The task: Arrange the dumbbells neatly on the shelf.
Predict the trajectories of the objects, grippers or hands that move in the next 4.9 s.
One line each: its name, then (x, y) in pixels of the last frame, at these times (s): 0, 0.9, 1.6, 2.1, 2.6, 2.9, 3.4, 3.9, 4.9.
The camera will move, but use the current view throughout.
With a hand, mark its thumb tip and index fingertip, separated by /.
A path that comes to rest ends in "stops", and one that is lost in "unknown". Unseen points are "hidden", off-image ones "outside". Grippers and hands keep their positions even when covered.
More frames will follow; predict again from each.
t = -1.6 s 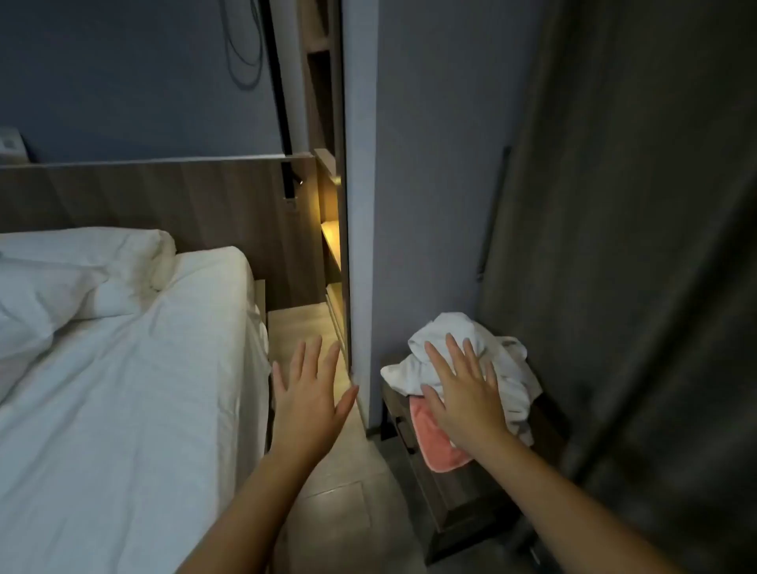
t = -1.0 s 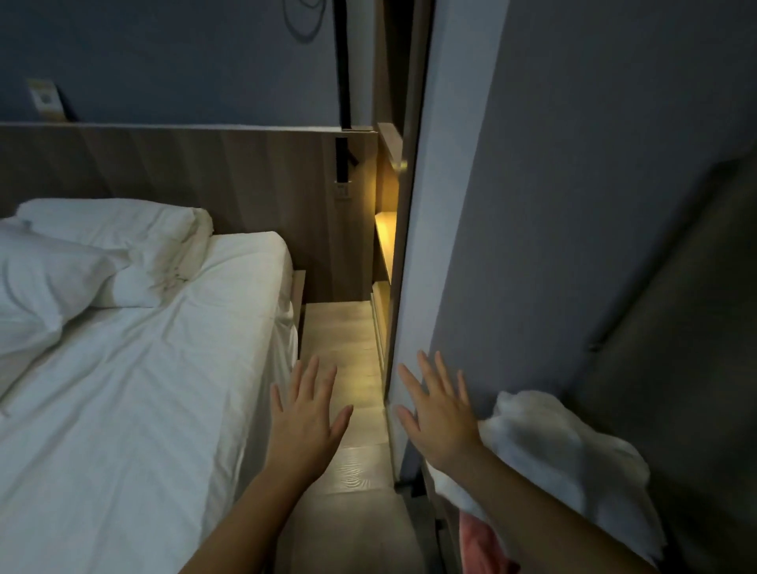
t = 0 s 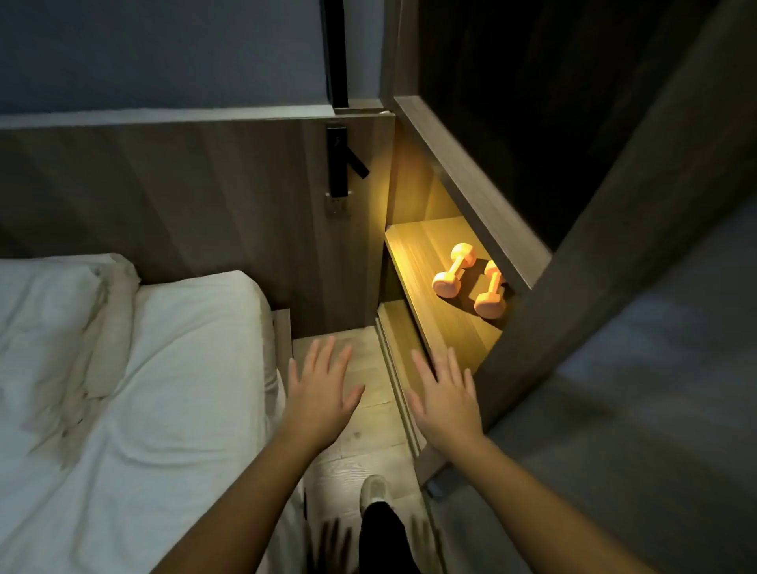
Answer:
pink dumbbell: (454, 270) (454, 270) (454, 270) (454, 270) (451, 264) (446, 260) (442, 252) (435, 245) (440, 220)
pink dumbbell: (493, 288) (493, 288) (493, 288) (493, 288) (486, 286) (476, 288) (472, 285) (470, 283) (464, 264)
left hand: (363, 380)/(346, 343) (368, 286)/(380, 267) (383, 306)/(396, 288) (439, 297)/(455, 274) (434, 280)/(451, 269) (432, 286)/(445, 265) (431, 276)/(439, 255) (425, 260)/(425, 247) (432, 232)/(428, 211)
right hand: (407, 384)/(417, 345) (391, 306)/(411, 291) (402, 323)/(423, 311) (466, 305)/(483, 287) (471, 310)/(483, 289) (447, 303)/(468, 287) (441, 297)/(462, 282) (440, 292)/(460, 278) (435, 273)/(453, 262)

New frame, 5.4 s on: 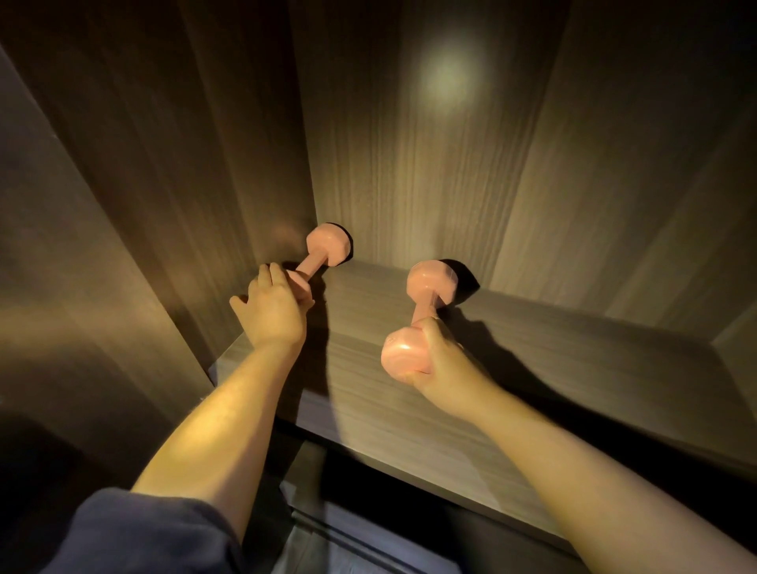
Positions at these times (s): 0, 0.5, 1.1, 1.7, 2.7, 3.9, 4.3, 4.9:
pink dumbbell: (422, 314) (421, 313) (418, 310) (398, 299) (355, 273) (351, 274) stops
left hand: (305, 299)/(273, 266) (295, 303)/(276, 264) (389, 344)/(365, 309) (404, 339)/(366, 307) (354, 310)/(327, 282) (343, 300)/(283, 278) (283, 296)/(291, 297) (292, 317)/(288, 303)
right hand: (407, 372)/(414, 324) (402, 371)/(413, 316) (408, 377)/(422, 308) (431, 371)/(439, 336) (431, 371)/(438, 336) (431, 372)/(439, 335) (328, 314)/(346, 270) (352, 322)/(374, 269)

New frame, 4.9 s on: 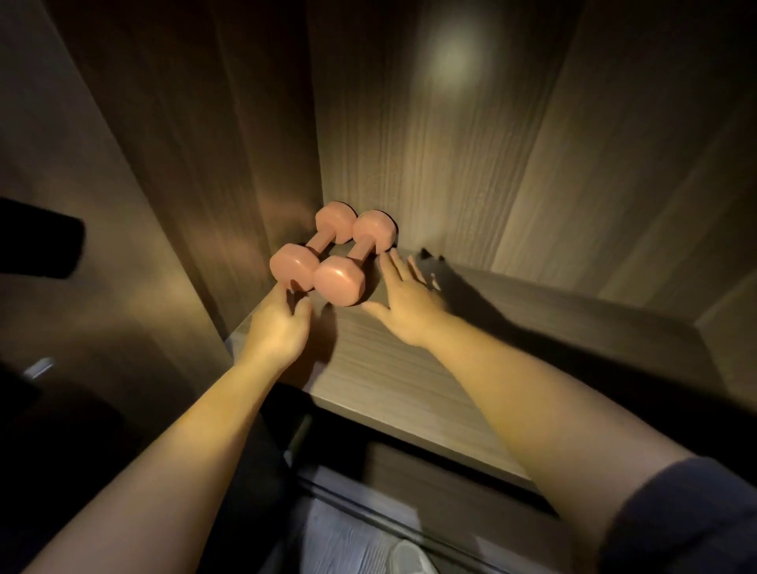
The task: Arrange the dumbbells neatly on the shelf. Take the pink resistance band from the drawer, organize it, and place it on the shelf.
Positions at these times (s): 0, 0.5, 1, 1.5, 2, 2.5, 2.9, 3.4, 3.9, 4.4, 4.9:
left hand: (306, 294)/(300, 280) (375, 428)/(349, 368) (487, 438)/(433, 333) unknown
right hand: (364, 299)/(383, 249) (440, 399)/(445, 339) (563, 411)/(544, 320) unknown

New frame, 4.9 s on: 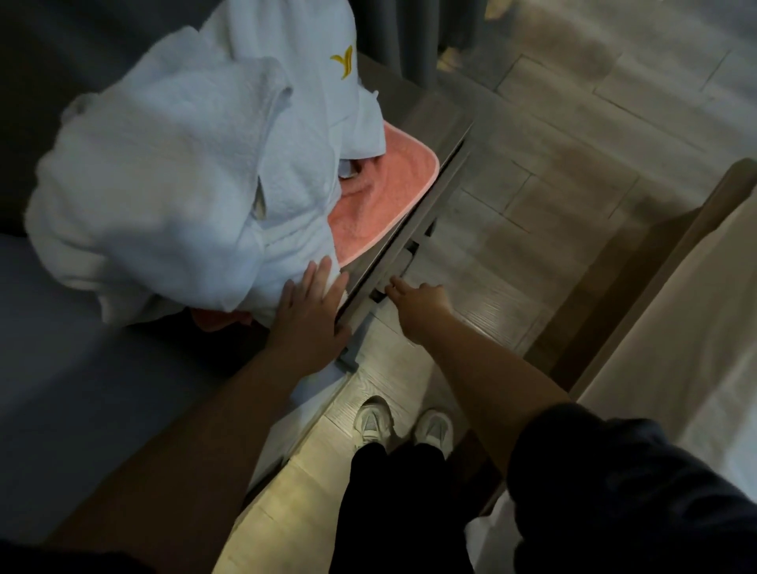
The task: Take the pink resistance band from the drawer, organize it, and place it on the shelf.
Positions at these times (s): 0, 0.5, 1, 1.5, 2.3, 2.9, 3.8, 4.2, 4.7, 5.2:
wooden nightstand drawer: (393, 252) (433, 287) (440, 303) (448, 307) (450, 317) stops
pink resistance band: hidden (386, 275) (386, 275) (386, 275) (386, 275) (435, 260) hidden hidden hidden hidden
pink resistance band: hidden (413, 307) (413, 307) (413, 307) (450, 284) (468, 267) hidden hidden hidden hidden
pink jump rope: hidden (364, 328) (364, 328) (364, 328) (402, 337) (393, 351) stops
left hand: (349, 323)/(342, 269) (361, 320)/(342, 270) (352, 327)/(340, 278) (362, 306)/(342, 275) (405, 284)/(401, 278) (399, 294)/(401, 291) (392, 311)/(399, 322) (305, 314)/(311, 339) outside unknown
right hand: (411, 317)/(386, 280) (440, 337)/(427, 285) (450, 360)/(451, 341) (464, 370)/(465, 352) (447, 287)/(442, 290) (424, 289)/(420, 290) (581, 303)/(547, 309) (626, 332)/(589, 354) outside/(703, 423) unknown

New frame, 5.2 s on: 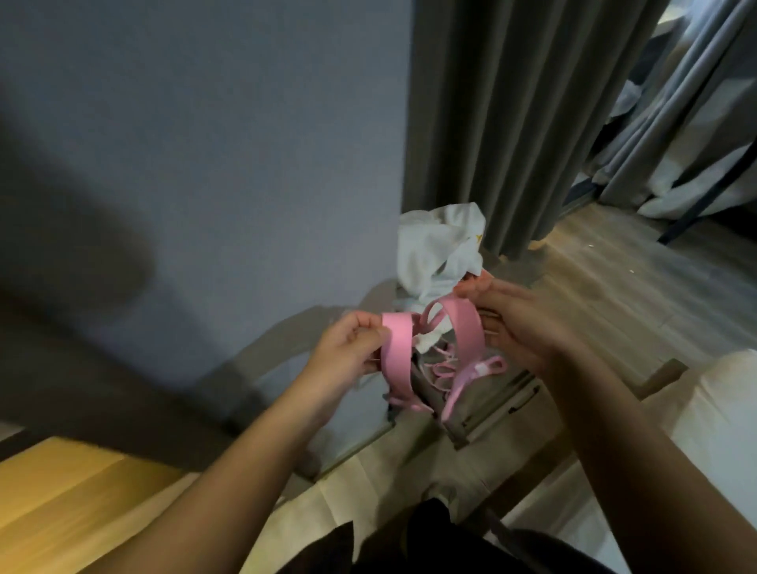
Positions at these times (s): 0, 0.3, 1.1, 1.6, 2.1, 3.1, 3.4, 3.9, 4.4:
pink resistance band: (397, 347) (202, 452) outside outside outside outside outside outside outside
pink resistance band: (468, 331) (279, 419) outside outside outside outside outside outside outside
left hand: (385, 336)/(386, 334) (220, 445)/(206, 448) outside outside outside outside outside outside outside
right hand: (461, 296)/(451, 296) (280, 359)/(258, 383) outside outside outside outside outside outside outside

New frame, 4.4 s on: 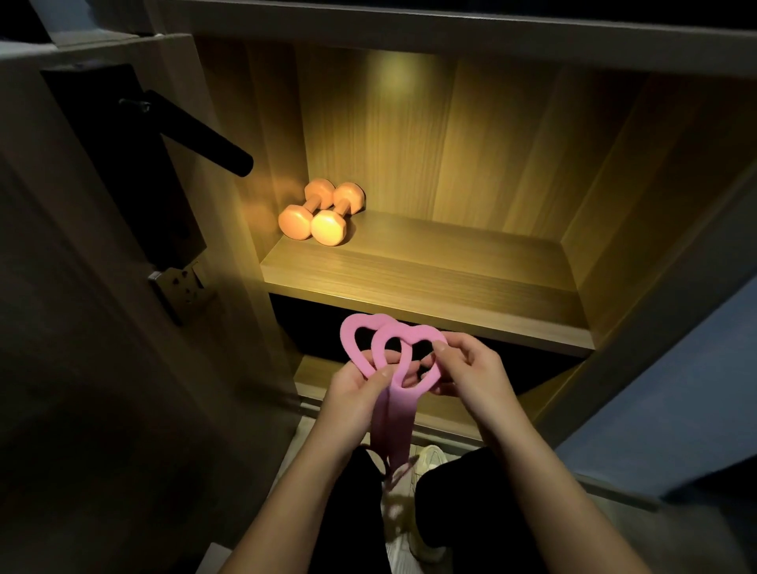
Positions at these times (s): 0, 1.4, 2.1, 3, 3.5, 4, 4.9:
pink resistance band: (381, 414) (392, 427) (409, 423) (415, 441) (415, 408) (436, 369) (420, 355)
pink resistance band: (401, 420) (405, 430) (417, 426) (423, 444) (423, 411) (443, 373) (422, 357)
left hand: (387, 368)/(403, 359) (386, 367)/(383, 338) (402, 346)/(404, 342) (408, 354)/(417, 374) (419, 311)/(428, 333) (447, 254)/(460, 260) (471, 321)/(458, 302)
right hand: (435, 344)/(429, 337) (427, 361)/(430, 338) (440, 352)/(434, 328) (440, 357)/(428, 337) (434, 328)/(435, 322) (453, 258)/(462, 262) (474, 223)/(480, 237)

